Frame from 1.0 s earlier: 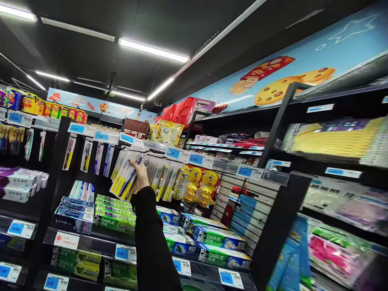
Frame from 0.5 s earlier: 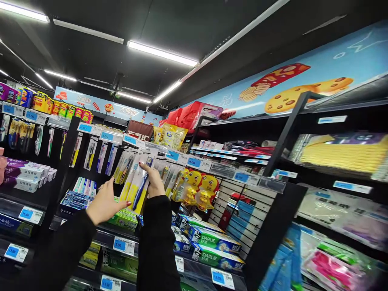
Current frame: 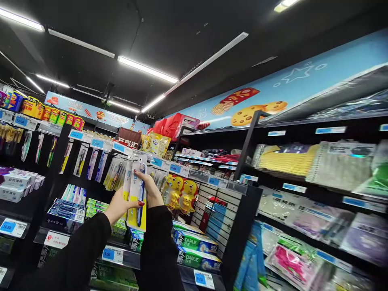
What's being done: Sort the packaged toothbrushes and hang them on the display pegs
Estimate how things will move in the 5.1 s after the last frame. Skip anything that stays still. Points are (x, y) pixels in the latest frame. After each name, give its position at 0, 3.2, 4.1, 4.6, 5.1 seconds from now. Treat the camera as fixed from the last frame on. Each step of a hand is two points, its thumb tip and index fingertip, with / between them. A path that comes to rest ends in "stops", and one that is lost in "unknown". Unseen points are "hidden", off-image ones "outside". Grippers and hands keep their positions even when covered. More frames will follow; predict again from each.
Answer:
right hand: (133, 172)/(133, 171) outside outside unknown

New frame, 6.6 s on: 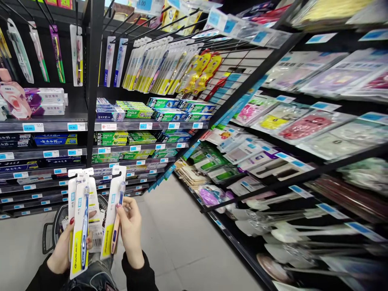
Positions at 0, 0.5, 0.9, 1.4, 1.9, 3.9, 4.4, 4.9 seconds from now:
bunch of packaged toothbrushes: (81, 222) (82, 223) (84, 225) (89, 228) (87, 215) (96, 225) (92, 228) (92, 230)
peach and navy toothbrush pack: (114, 213) (133, 221) (117, 216) (102, 228) hidden hidden hidden hidden
left hand: (77, 217)/(93, 214) (78, 218)/(94, 216) (78, 221)/(97, 220) (84, 227)/(99, 227) (84, 221)/(92, 215) (87, 226)/(101, 226) (88, 226)/(99, 235) (94, 230)/(100, 242)
right hand: (118, 203)/(119, 202) (127, 201)/(125, 200) (116, 200)/(115, 198) (96, 203)/(95, 209) (86, 220)/(91, 206) (112, 201)/(101, 203) (97, 226)/(89, 214) (98, 229)/(95, 218)

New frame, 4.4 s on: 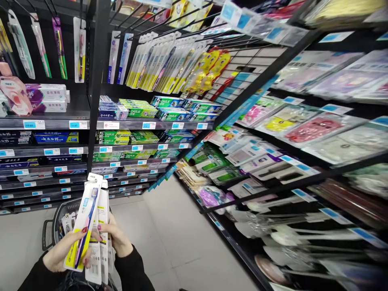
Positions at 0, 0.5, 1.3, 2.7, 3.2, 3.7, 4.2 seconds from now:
bunch of packaged toothbrushes: (92, 229) (93, 230) (90, 229) (74, 210) (72, 216) (69, 223) (78, 235)
pink toothbrush pack: (84, 226) (92, 228) (88, 232) (88, 211) (109, 215) (118, 218) (104, 219)
left hand: (88, 226)/(99, 236) (94, 231)/(100, 243) (92, 231)/(97, 229) (80, 210)/(88, 214) (75, 216)/(65, 193) (75, 224)/(72, 209) (85, 235)/(86, 215)
right hand: (97, 227)/(90, 215) (98, 229)/(95, 218) (88, 216)/(87, 208) (89, 235)/(94, 209) (114, 219)/(102, 209) (118, 217)/(109, 207) (102, 225)/(96, 220)

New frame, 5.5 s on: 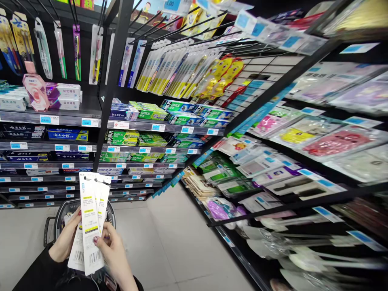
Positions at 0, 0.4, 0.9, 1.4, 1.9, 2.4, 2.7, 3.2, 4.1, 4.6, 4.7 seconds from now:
bunch of packaged toothbrushes: (88, 223) (85, 217) (81, 212) (80, 218) (80, 212) (85, 215) (87, 220) (91, 223) (95, 216) (93, 225) (94, 224)
peach and navy toothbrush pack: hidden hidden hidden hidden hidden hidden hidden hidden (106, 221) (114, 224) (116, 220)
blue toothbrush pack: (91, 223) (97, 216) (92, 214) (89, 218) (92, 218) (113, 218) (109, 217) hidden hidden hidden hidden
left hand: (85, 211)/(91, 204) (90, 214)/(83, 199) (88, 213)/(90, 206) (87, 208)/(88, 207) (89, 215)/(92, 209) (86, 208)/(75, 190) (93, 217)/(90, 207) (95, 221)/(91, 214) (102, 243)/(103, 214) (98, 227)/(98, 214) (98, 227)/(97, 214)
right hand: (93, 236)/(94, 229) (102, 231)/(100, 221) (89, 236)/(87, 229) (110, 218)/(107, 218) (97, 228)/(99, 220) (114, 220)/(117, 219) (110, 218)/(114, 218) (106, 220)/(104, 218) (107, 219)/(103, 221) (116, 207)/(113, 214) (119, 204)/(117, 212)

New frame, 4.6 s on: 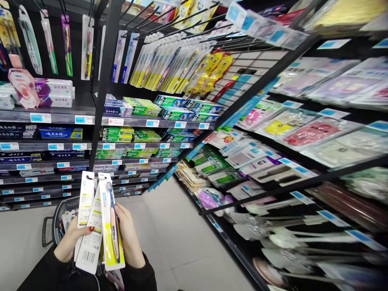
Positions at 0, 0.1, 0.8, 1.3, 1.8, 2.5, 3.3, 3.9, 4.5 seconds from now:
blue toothbrush pack: hidden hidden (91, 221) (94, 226) (95, 227) (124, 218) (121, 214) (106, 217) (105, 215)
left hand: (95, 226)/(95, 213) (95, 226)/(94, 213) (91, 222)/(85, 202) (93, 219)/(94, 208) (94, 219)/(95, 210) (89, 212)/(89, 208) (89, 213)/(88, 209) (91, 216)/(92, 210) (92, 216)/(92, 211)
right hand: (113, 204)/(110, 212) (116, 202)/(114, 209) (119, 206)/(118, 216) (106, 209)/(103, 218) (106, 212)/(104, 215) (128, 207)/(120, 207) (122, 206)/(121, 205) (109, 215)/(104, 207) (106, 217)/(108, 210)

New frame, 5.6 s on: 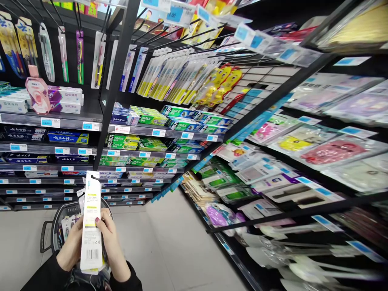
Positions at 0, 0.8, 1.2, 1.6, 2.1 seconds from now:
pink toothbrush pack: (92, 222) (115, 219) (118, 209) (126, 220) (121, 219)
left hand: (94, 223)/(95, 218) (85, 215)/(86, 206) (86, 216)/(88, 208) (85, 216)/(87, 209) (89, 219)/(80, 204)
right hand: (97, 217)/(96, 224) (117, 220)/(115, 218) (128, 222)/(121, 212) (126, 213)/(127, 208) (121, 222)/(127, 205)

